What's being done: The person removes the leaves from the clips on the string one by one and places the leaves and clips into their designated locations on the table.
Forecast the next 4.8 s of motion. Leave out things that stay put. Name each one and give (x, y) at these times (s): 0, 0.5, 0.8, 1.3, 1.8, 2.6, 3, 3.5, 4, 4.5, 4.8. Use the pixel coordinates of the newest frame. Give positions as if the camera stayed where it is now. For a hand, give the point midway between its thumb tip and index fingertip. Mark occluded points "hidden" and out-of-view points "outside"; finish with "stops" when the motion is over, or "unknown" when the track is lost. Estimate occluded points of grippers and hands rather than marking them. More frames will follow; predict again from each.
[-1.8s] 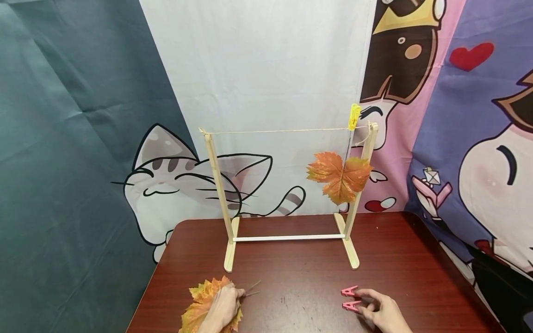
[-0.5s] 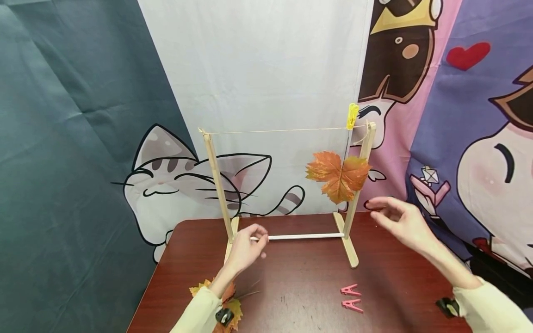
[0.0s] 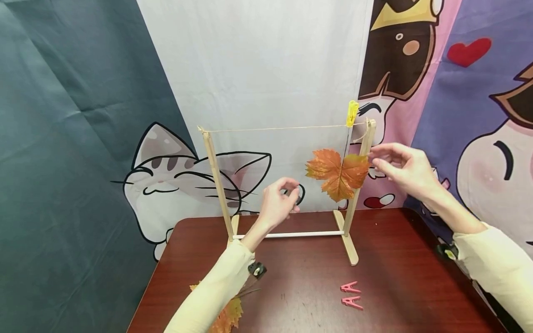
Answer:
left hand: (300, 189) (321, 164) (329, 156) (336, 147) (345, 146) stops
right hand: (374, 157) (371, 127) (366, 115) (362, 104) (356, 103) (352, 103) (352, 103) (353, 105) (355, 104) (357, 99) (359, 97)

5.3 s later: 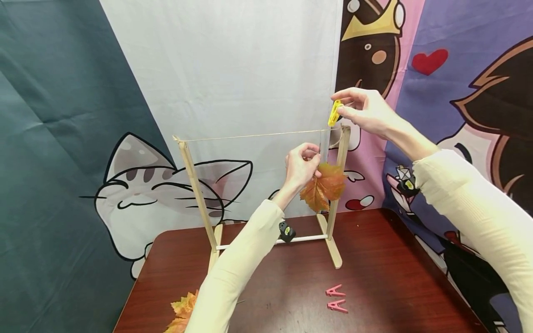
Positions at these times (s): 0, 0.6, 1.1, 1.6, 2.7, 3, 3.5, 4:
orange maple leaf: (321, 187) (306, 196) (292, 203) (284, 209) (262, 232) (254, 242) (244, 254) (232, 267)
yellow clothespin: (335, 113) (335, 117) (336, 125) (339, 132) (342, 170) (343, 180) (345, 193) (346, 206)
left hand: (321, 153) (309, 159) (298, 164) (289, 171) (267, 195) (260, 204) (251, 216) (242, 229)
right hand: (335, 103) (340, 110) (344, 119) (348, 130) (352, 171) (354, 182) (356, 196) (357, 207)

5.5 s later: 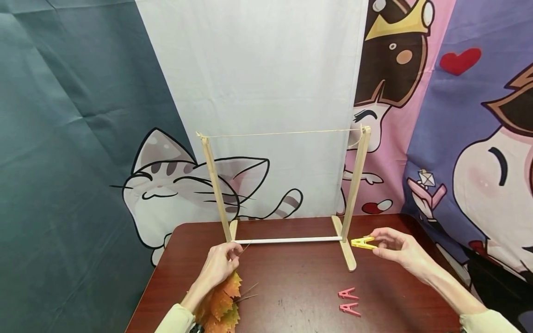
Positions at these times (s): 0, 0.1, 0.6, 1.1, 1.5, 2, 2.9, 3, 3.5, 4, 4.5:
orange maple leaf: (222, 296) (220, 298) (214, 305) (209, 308) stops
yellow clothespin: (363, 243) (364, 246) (365, 258) (368, 271) (368, 277) (369, 282) (365, 290) (365, 291) stops
left hand: (237, 258) (235, 261) (231, 268) (230, 277) (229, 281) (230, 284) (234, 290) (234, 291) (235, 293) (236, 296) (237, 297)
right hand: (374, 245) (374, 249) (376, 261) (378, 274) (377, 280) (378, 286) (374, 295) (373, 296) (372, 298) stops

